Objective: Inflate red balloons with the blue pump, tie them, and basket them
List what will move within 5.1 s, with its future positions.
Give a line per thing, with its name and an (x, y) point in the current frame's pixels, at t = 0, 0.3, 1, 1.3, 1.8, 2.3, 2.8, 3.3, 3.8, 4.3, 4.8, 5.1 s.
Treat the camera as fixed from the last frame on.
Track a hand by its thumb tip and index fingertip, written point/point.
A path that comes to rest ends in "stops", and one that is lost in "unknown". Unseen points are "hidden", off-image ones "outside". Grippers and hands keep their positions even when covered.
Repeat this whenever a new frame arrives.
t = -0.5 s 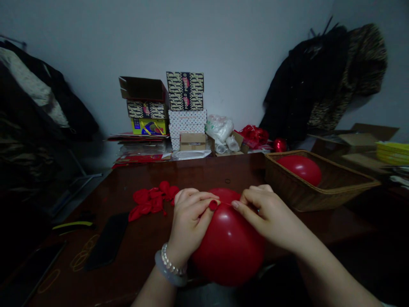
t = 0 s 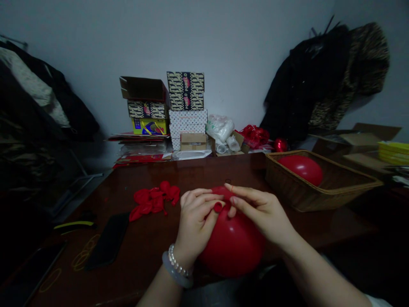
inflated red balloon: (230, 233) (232, 234) (232, 235) (229, 234) (227, 239) (227, 244) (228, 248) (226, 262) (218, 232) (224, 253) (219, 247) (217, 247)
small red rubber band: (229, 201) (226, 198) (218, 200) hidden hidden hidden (219, 213) (217, 209) (215, 204) (215, 203) (215, 210) (216, 211)
left hand: (217, 207)/(225, 205) (216, 205)/(225, 202) (212, 206)/(217, 199) (211, 208)/(217, 198) (202, 203)/(212, 198) (209, 220)/(216, 222) (209, 216)/(203, 230) (208, 213)/(219, 214) (215, 208)/(218, 194) (223, 221)/(227, 203) (219, 227)/(221, 223) (218, 224)/(219, 223)
right hand: (232, 200)/(223, 185) (223, 207)/(220, 184) (219, 206)/(215, 195) (219, 206)/(216, 209) (222, 212)/(217, 216) (221, 226)/(215, 229) (232, 208)/(227, 208) (229, 209)/(225, 210) (226, 215)/(222, 218) (224, 210)/(222, 213) (223, 220)/(215, 222) (222, 224)/(215, 222)

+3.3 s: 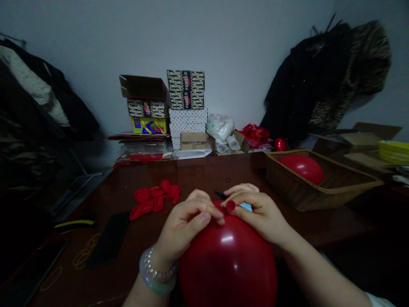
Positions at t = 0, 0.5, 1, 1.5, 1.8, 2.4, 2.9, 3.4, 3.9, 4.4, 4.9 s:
inflated red balloon: (228, 260) (220, 231) (225, 251) (221, 245) (219, 245) (220, 247) (218, 243) (229, 248) (224, 220) (226, 219) (226, 225)
left hand: (210, 212)/(220, 213) (216, 207)/(220, 193) (224, 220)/(228, 202) (221, 226)/(222, 221) (220, 223)/(220, 222) (221, 225)/(223, 225) (213, 212)/(216, 212) (212, 204)/(216, 204) (219, 210)/(224, 210) stops
right hand: (230, 207)/(227, 209) (227, 214)/(223, 216) (226, 209)/(224, 212) (224, 219)/(217, 220) (224, 223)/(216, 221) (224, 211)/(220, 214) (225, 228)/(245, 232) (229, 200)/(218, 190) (231, 200)/(225, 191) (233, 203)/(227, 191) (227, 211)/(221, 202)

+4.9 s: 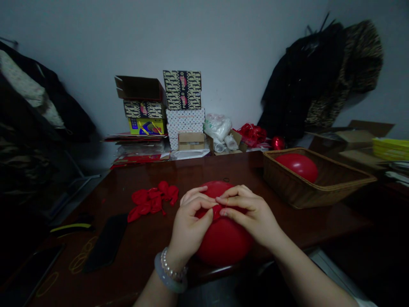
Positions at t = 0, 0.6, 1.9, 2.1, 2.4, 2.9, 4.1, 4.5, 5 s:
inflated red balloon: (221, 225) (231, 234) (214, 222) (216, 239) (216, 272) (230, 272) (224, 265) (226, 262) (231, 260)
left hand: (215, 207)/(217, 211) (216, 204)/(218, 210) (212, 219)/(219, 221) (214, 228)/(222, 233) (214, 239)/(227, 244) (215, 240)/(215, 244) (214, 225)/(215, 226) (215, 230)/(220, 228) (220, 235)/(226, 236)
right hand: (221, 211)/(216, 202) (221, 205)/(219, 206) (223, 224)/(223, 227) (225, 237)/(228, 239) (227, 250)/(229, 255) (231, 242)/(231, 241) (231, 224)/(229, 227) (230, 228)/(227, 231) (230, 237)/(229, 240)

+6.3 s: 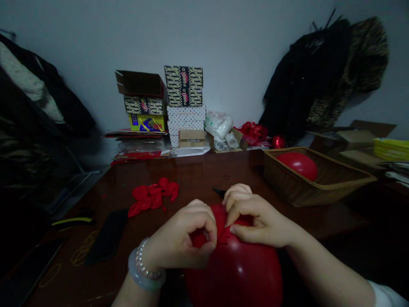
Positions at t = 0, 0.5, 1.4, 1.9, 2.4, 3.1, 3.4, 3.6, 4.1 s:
inflated red balloon: (233, 260) (229, 250) (226, 255) (226, 227) (236, 229) (234, 196) stops
left hand: (214, 244)/(212, 247) (210, 225)/(214, 229) (210, 215)/(214, 217) (221, 213)/(226, 211) (217, 206)/(220, 207) (196, 190)/(194, 192) (200, 191)/(197, 193) (198, 191)/(194, 186) (200, 196)/(202, 187)
right hand: (230, 230)/(229, 230) (233, 206)/(237, 212) (229, 206)/(232, 210) (231, 207)/(230, 213) (225, 203)/(227, 208) (246, 233)/(267, 185) (250, 233)/(275, 189) (248, 230)/(267, 191) (245, 226)/(264, 193)

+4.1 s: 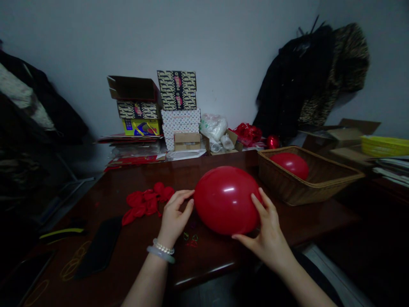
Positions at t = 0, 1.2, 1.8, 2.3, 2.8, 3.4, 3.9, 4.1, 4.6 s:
inflated red balloon: (228, 200) (272, 165) (305, 151) (306, 153) (311, 156) (306, 156) stops
left hand: (192, 201)/(195, 192) (275, 183)/(276, 155) (310, 163)/(317, 137) (312, 164)/(315, 136) (319, 172)/(321, 138) (322, 174)/(320, 141) (316, 175)/(307, 142) (298, 174)/(286, 147) (231, 193)/(218, 171)
right hand: (238, 229)/(254, 196) (311, 188)/(350, 154) (340, 166)/(380, 132) (341, 161)/(390, 132) (366, 157)/(401, 134) (378, 164)/outside (363, 179)/(395, 154) (319, 190)/(335, 173) (241, 195)/(238, 183)

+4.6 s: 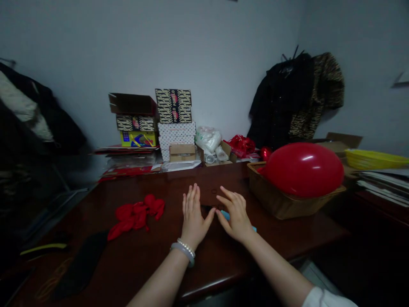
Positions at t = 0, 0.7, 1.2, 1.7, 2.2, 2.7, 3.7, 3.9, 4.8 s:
uninflated red balloon: hidden (143, 220) (138, 223) (174, 234) (181, 224) (169, 233) (166, 235) (169, 234) (143, 218)
blue balloon pump: (227, 217) (227, 217) (227, 217) (227, 217) (227, 217) (227, 217) (227, 217) (227, 217) (216, 217)
left hand: (211, 208)/(199, 187) (151, 226)/(145, 219) (141, 226)/(141, 217) (173, 232)/(174, 225) (170, 228)/(185, 230) (172, 228)/(180, 220) (170, 229)/(177, 218) (176, 228)/(186, 223) (145, 210)/(145, 201)
right hand: (221, 210)/(218, 198) (190, 233)/(187, 221) (190, 237)/(187, 226) (183, 235)/(178, 230) (185, 231)/(181, 229) (180, 242)/(175, 242) (177, 243)/(174, 243) (176, 249)/(170, 253) (209, 223)/(208, 211)

